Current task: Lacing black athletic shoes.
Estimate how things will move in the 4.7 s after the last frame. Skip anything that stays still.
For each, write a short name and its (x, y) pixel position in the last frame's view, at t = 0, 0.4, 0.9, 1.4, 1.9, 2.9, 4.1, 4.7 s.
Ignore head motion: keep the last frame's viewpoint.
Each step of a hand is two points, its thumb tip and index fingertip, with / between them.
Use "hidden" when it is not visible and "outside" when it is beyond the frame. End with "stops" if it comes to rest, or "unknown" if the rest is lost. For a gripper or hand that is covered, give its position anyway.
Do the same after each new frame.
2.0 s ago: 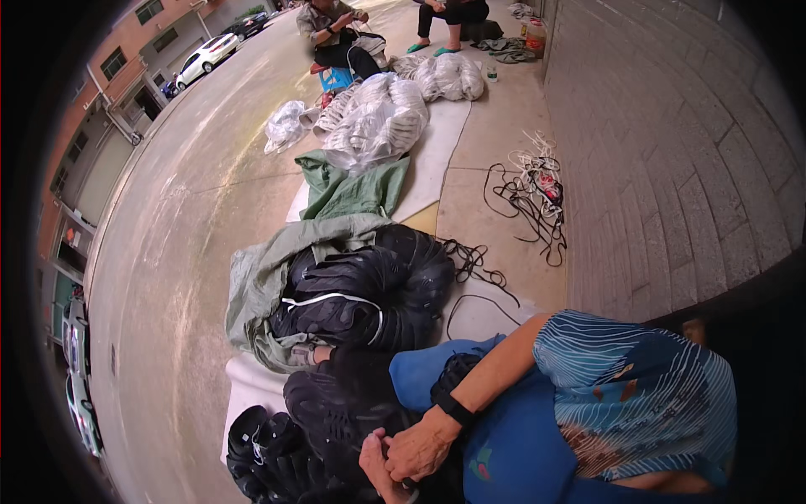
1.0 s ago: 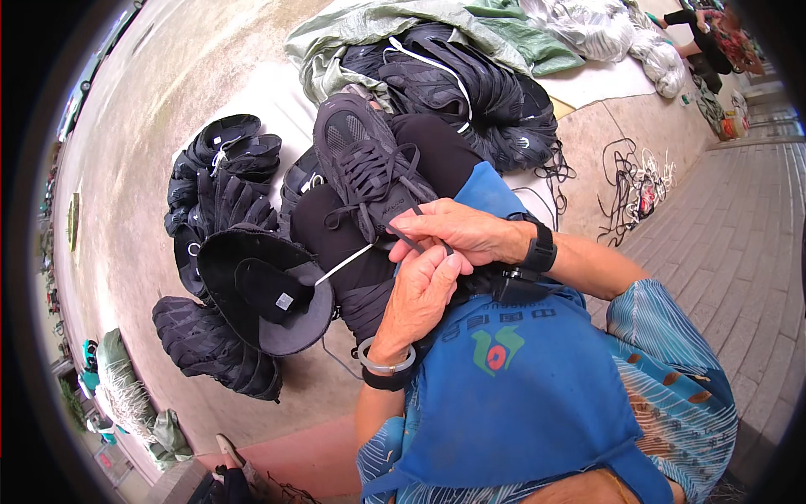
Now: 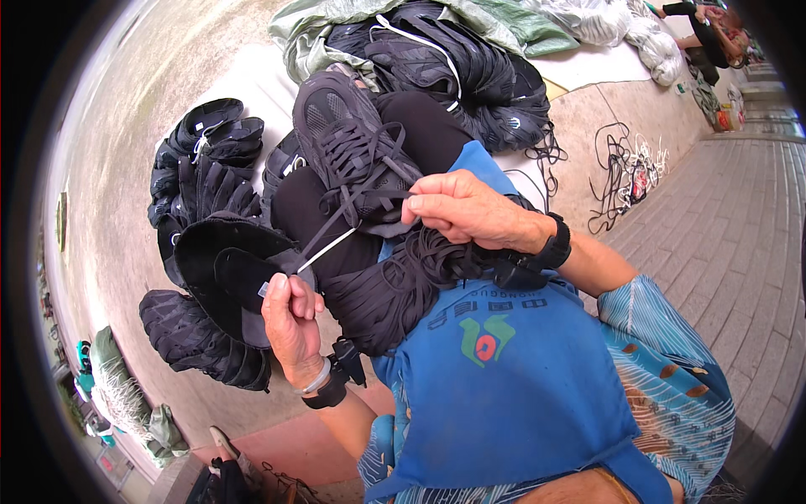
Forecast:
black shoelace: (359, 186) (362, 181) (367, 173) (370, 171) (364, 168) (360, 163) (359, 157) (355, 158)
left hand: (277, 278)/(295, 297) (236, 265)/(257, 288) (224, 244)/(246, 258) (325, 229)/(319, 208) (337, 232)/(335, 227) (327, 210)/(326, 211) (347, 205)/(327, 192) (339, 211)/(343, 193)
right hand: (413, 203)/(411, 226) (444, 144)/(430, 156) (467, 162)/(451, 151) (467, 202)/(460, 195) (437, 184)/(427, 177) (417, 160)/(413, 151) (406, 172)/(412, 156) (417, 184)/(400, 170)

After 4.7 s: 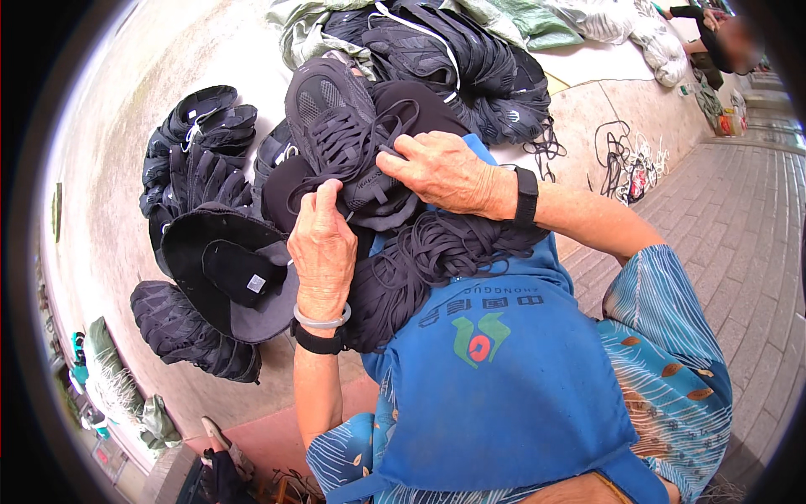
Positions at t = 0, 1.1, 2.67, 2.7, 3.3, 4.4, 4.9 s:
stack of black shoe uppers: (343, 141) (349, 142) (354, 136) (357, 132) (344, 136) (351, 143) (343, 140)
left hand: (329, 204)/(333, 185) (293, 177)/(292, 166) (394, 228)/(376, 220) (392, 226)/(374, 221) (375, 204)/(364, 229) (363, 225)/(353, 227) (333, 209)/(342, 183)
right hand: (411, 176)/(393, 162) (388, 105)/(383, 103) (354, 124)/(354, 140) (355, 124)/(353, 138) (360, 132)/(353, 143) (363, 97)/(368, 137) (387, 91)/(366, 128)

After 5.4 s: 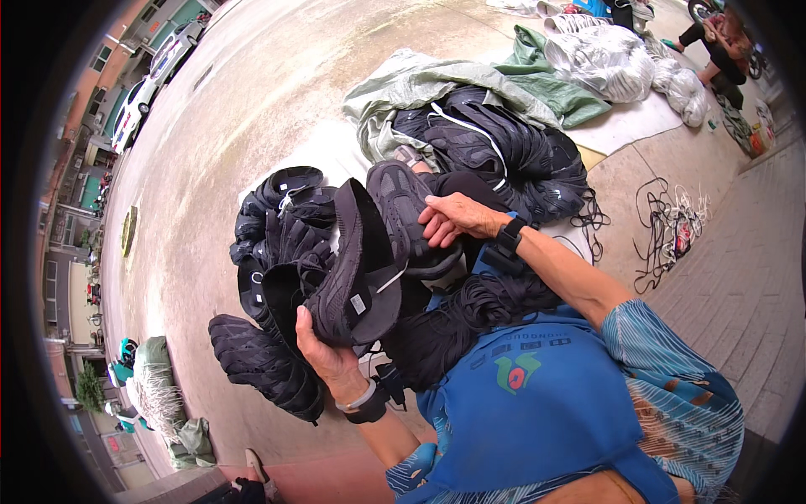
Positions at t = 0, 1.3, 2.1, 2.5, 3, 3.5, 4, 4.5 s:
stack of black shoe uppers: (411, 214) (407, 213) (401, 211) (392, 222) (389, 223) (389, 240) (391, 239) (392, 246)
black shoe upper with white label: (355, 267) (327, 323) (312, 307) stops
left hand: (296, 309)/(314, 301) (310, 355)/(313, 352) (399, 259)/(383, 216) (365, 261)/(363, 221) (365, 257)/(355, 229) (375, 286)/(360, 256) (386, 296)/(370, 262) (347, 198)/(351, 210)
right hand: (430, 197)/(425, 222) (455, 229)/(448, 211) (432, 246)/(425, 218) (422, 223)/(431, 233) (411, 225)/(423, 234) (413, 226)/(418, 236) (414, 223)/(420, 229) (426, 220)/(427, 231)

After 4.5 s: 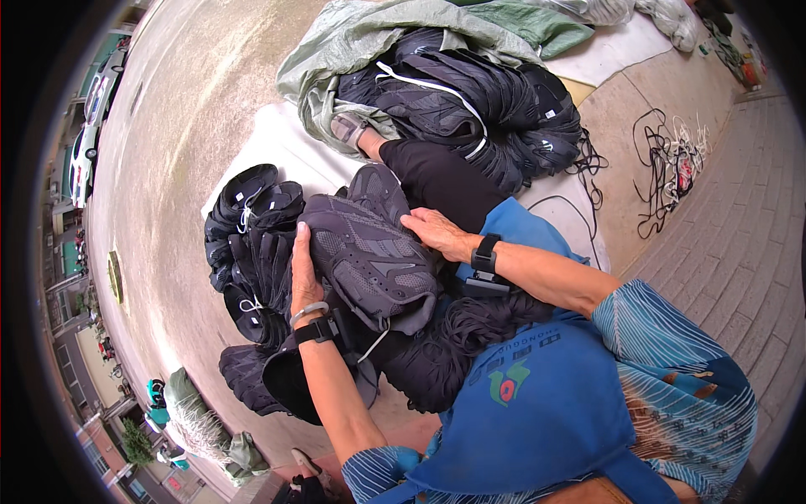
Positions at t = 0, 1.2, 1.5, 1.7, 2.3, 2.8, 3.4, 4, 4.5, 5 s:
stack of black shoe uppers: (370, 260) (360, 297) (368, 276) (376, 267) (371, 248) (356, 245) (359, 247) (359, 247) (359, 254) (366, 256)
left hand: (303, 228)/(313, 229) (301, 301)/(284, 267) (321, 255)/(305, 237) (333, 230)/(316, 220) (374, 284)/(334, 257) (396, 301)/(359, 269) (402, 288)/(357, 265) (383, 287)/(344, 276) (378, 301)/(338, 281) (397, 314)/(358, 290)
right hand: (401, 221)/(406, 223) (373, 255)/(382, 254) (389, 234)/(397, 237) (395, 223)/(402, 227) (437, 280)/(401, 241) (407, 257)/(377, 242) (409, 266)/(409, 252) (405, 269)/(405, 257) (403, 283)/(402, 269) (479, 253)/(476, 249)

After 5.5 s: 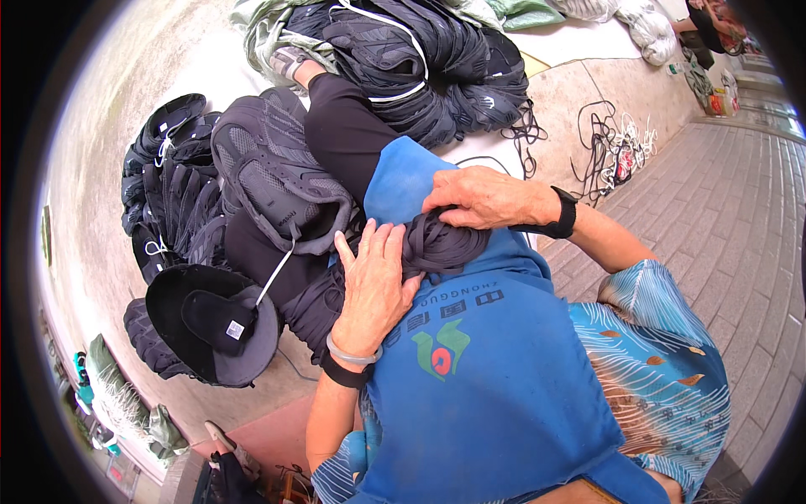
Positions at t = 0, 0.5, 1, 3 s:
bundle of black shoelaces: (409, 258) (418, 247) (407, 255) (393, 267)
left hand: (412, 276)/(400, 227) (443, 253)/(420, 209) (390, 459)/(404, 464) (467, 242)/(453, 189)
right hand: (448, 221)/(433, 210) (480, 170)/(463, 158) (464, 187)/(452, 178) outside

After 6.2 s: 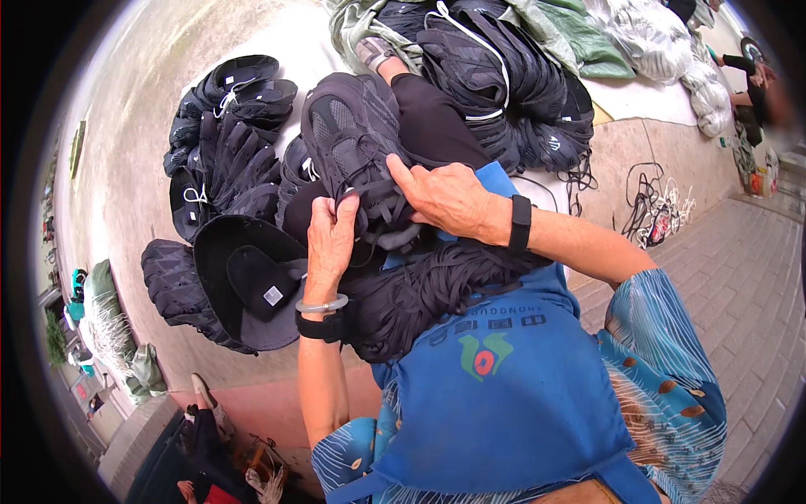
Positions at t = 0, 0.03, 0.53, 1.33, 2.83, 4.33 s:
black shoelace: (375, 202) (377, 202) (370, 198) (395, 216) (467, 197) (480, 173)
left hand: (348, 196)/(333, 212) (352, 195)/(336, 212) (356, 197)/(346, 216) (252, 326)/(268, 332) (441, 224)/(438, 203) (463, 189)/(460, 183)
right hand: (412, 203)/(401, 164) (413, 199)/(399, 160) (414, 191)/(392, 155) (463, 116)/(441, 122) (466, 130)/(466, 127) (458, 124)/(457, 135)

